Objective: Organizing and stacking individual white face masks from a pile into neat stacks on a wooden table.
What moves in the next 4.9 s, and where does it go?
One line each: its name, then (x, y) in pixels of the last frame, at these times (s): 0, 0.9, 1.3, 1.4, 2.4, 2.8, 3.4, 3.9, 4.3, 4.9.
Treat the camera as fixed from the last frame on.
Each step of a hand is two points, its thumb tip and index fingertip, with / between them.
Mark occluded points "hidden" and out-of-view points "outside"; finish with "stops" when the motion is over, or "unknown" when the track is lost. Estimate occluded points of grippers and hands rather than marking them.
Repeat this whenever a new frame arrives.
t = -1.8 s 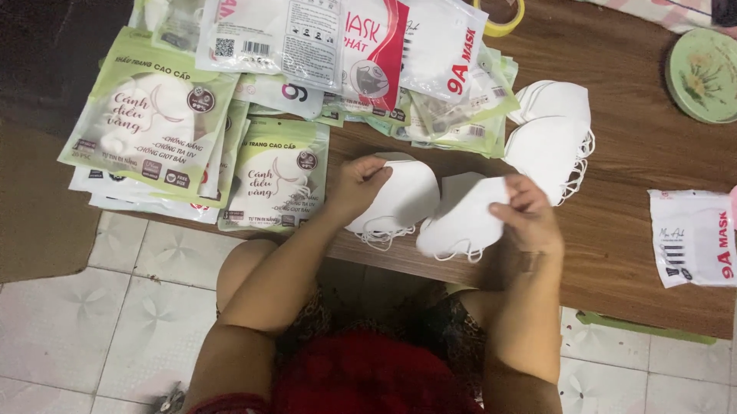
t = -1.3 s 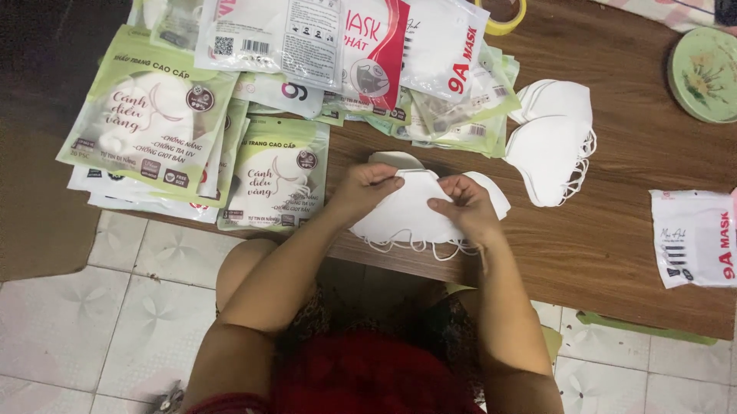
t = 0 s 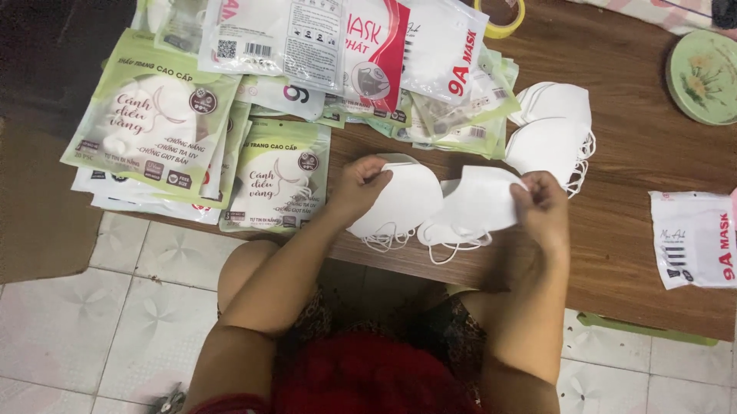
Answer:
white face mask: (478, 201) (415, 206) hidden hidden hidden hidden hidden hidden hidden hidden
white face mask: hidden hidden (455, 212) (458, 207) (466, 214) (440, 240) (415, 205) hidden hidden hidden
white face mask: hidden hidden hidden hidden hidden (484, 190) (484, 190) (459, 205) (488, 196) (422, 204)
left hand: (388, 174)/(394, 169) (396, 177)/(398, 171) (394, 174)/(398, 167) (391, 175)/(399, 162) (394, 182)/(400, 175) (392, 176)/(398, 174) (396, 181)/(396, 188) (391, 173)/(391, 178) (384, 160)/(388, 165) (398, 178)/(406, 182)
right hand: (512, 189)/(518, 184) (441, 185)/(447, 185) (453, 191)/(459, 186) (475, 194)/(482, 183) (474, 198)/(482, 188) (445, 208)/(450, 199) (437, 190)/(443, 185) (474, 198)/(492, 183) (503, 199)/(516, 188) (445, 197)/(454, 190)

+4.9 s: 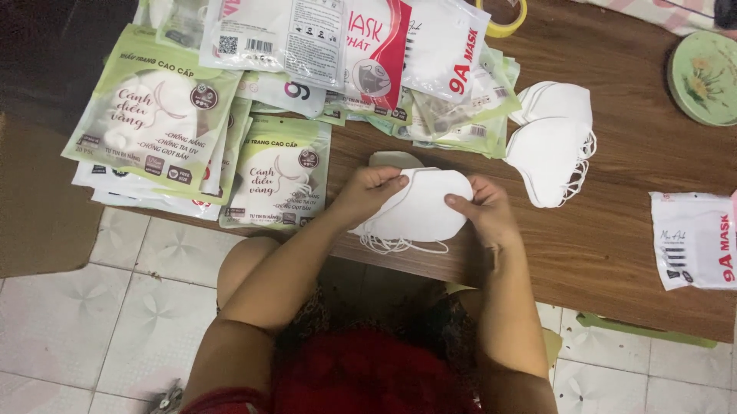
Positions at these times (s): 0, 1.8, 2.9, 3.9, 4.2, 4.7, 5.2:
stack of white face masks: (391, 205) (454, 203) stops
bunch of white face masks: hidden (392, 166) (439, 182) (424, 183) (419, 171) (415, 185) (431, 197)
white face mask: hidden hidden (491, 197) (494, 195) (505, 195) (448, 207) (435, 204)
left hand: (399, 179)/(407, 183) (357, 155)/(358, 147) (422, 154)/(424, 158) (410, 159)/(414, 160) (405, 158)/(411, 156) (416, 171)/(420, 170) (423, 180)/(426, 180)
right hand: (446, 198)/(455, 191) (540, 268)/(533, 255) (501, 206)/(512, 179) (517, 192)/(526, 173) (529, 180)/(532, 175) (466, 186)/(468, 182) (457, 186)/(460, 182)

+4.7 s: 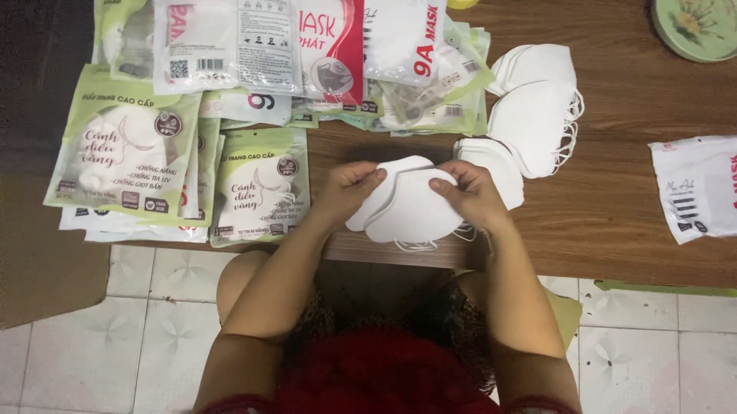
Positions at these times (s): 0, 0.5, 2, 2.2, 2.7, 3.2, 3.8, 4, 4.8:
bunch of white face masks: (380, 190) (398, 199) (385, 183) (383, 182) (389, 190) (395, 200) (385, 185) (383, 184) (395, 186)
white face mask: hidden hidden (463, 189) (455, 208) (401, 206) (395, 205) hidden hidden hidden
white face mask: hidden hidden hidden hidden hidden hidden (462, 185) (462, 185) (401, 207)
right hand: (431, 183)/(434, 179) (423, 184)/(426, 180) (485, 172)/(489, 164) (472, 182)/(476, 174) (421, 183)/(424, 176) (417, 185)/(420, 177) (482, 186)/(496, 162) (489, 174)/(496, 161) (424, 185)/(426, 180)

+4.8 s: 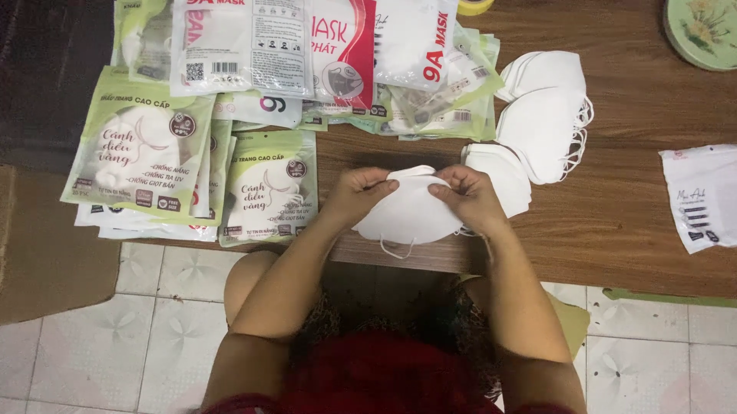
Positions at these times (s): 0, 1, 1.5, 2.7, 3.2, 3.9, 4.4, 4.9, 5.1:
bunch of white face masks: (403, 190) (399, 193) (400, 194) (396, 188) (393, 194) (403, 205) (407, 201) (403, 193) (401, 193)
white face mask: hidden (473, 187) (474, 187) (476, 197) (419, 208) (405, 211) hidden hidden hidden
left hand: (392, 185)/(395, 181) (386, 180)/(391, 173) (386, 179)/(391, 173) (382, 174)/(386, 169) (390, 182)/(394, 176) (394, 186)/(397, 180) (397, 187)/(398, 152) (386, 188)/(400, 170) (385, 189)/(399, 171)
right hand: (432, 189)/(435, 184) (493, 188)/(503, 167) (493, 190)/(498, 176) (503, 179)/(507, 173) (442, 188)/(446, 181) (425, 192)/(430, 183) (416, 197)/(425, 186) (488, 189)/(504, 163) (490, 190)/(507, 167)

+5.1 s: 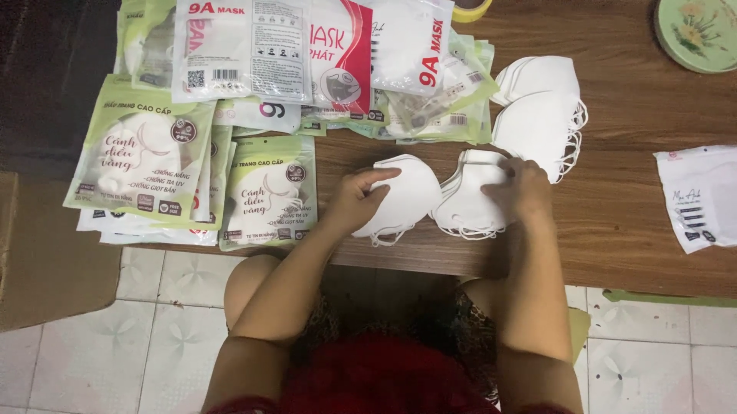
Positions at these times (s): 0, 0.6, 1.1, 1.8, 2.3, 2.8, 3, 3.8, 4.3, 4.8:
bunch of white face masks: (400, 195) (397, 191) (403, 195) (400, 197) (399, 197) (396, 194) (395, 196) (406, 212) (403, 204) (401, 201)
white face mask: (472, 193) (469, 208) (412, 215) hidden hidden hidden hidden hidden hidden hidden
white face mask: hidden hidden hidden (473, 195) (474, 194) (468, 204) (450, 216) (408, 218) hidden hidden
left hand: (383, 192)/(397, 174) (384, 190)/(395, 174) (400, 193)/(403, 190) (389, 180)/(391, 183) (388, 181)/(390, 184) (383, 179)/(388, 180) (387, 182)/(391, 183) (395, 194)/(402, 196) (392, 189)/(397, 188) (389, 186)/(394, 183)
right hand: (488, 192)/(504, 169) (489, 185)/(492, 178) (430, 193)/(432, 186) (489, 199)/(501, 176) (487, 198)/(499, 187) (473, 204)/(481, 183) (447, 215)/(448, 198) (418, 210)/(426, 203) (453, 182)/(460, 171) (483, 195)/(500, 172)

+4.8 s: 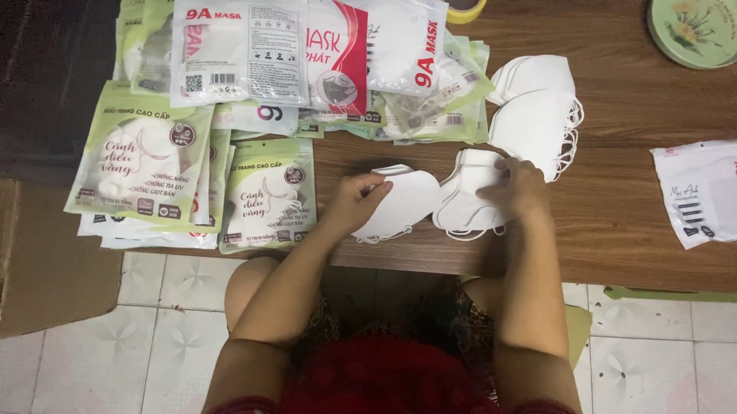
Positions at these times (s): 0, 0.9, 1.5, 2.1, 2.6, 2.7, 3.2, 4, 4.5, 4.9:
white face mask: (471, 191) (428, 211) (405, 215) hidden hidden hidden hidden hidden hidden hidden
white face mask: hidden hidden hidden (474, 191) (474, 198) (477, 210) (462, 227) (406, 213) hidden hidden
right hand: (482, 195)/(498, 172) (435, 211)/(447, 195) (408, 213)/(422, 199) (489, 196)/(501, 170) (489, 195)/(502, 181) (488, 201)/(498, 185) (473, 209)/(477, 194) (422, 196)/(428, 191) (486, 180)/(498, 158) (490, 183)/(507, 158)

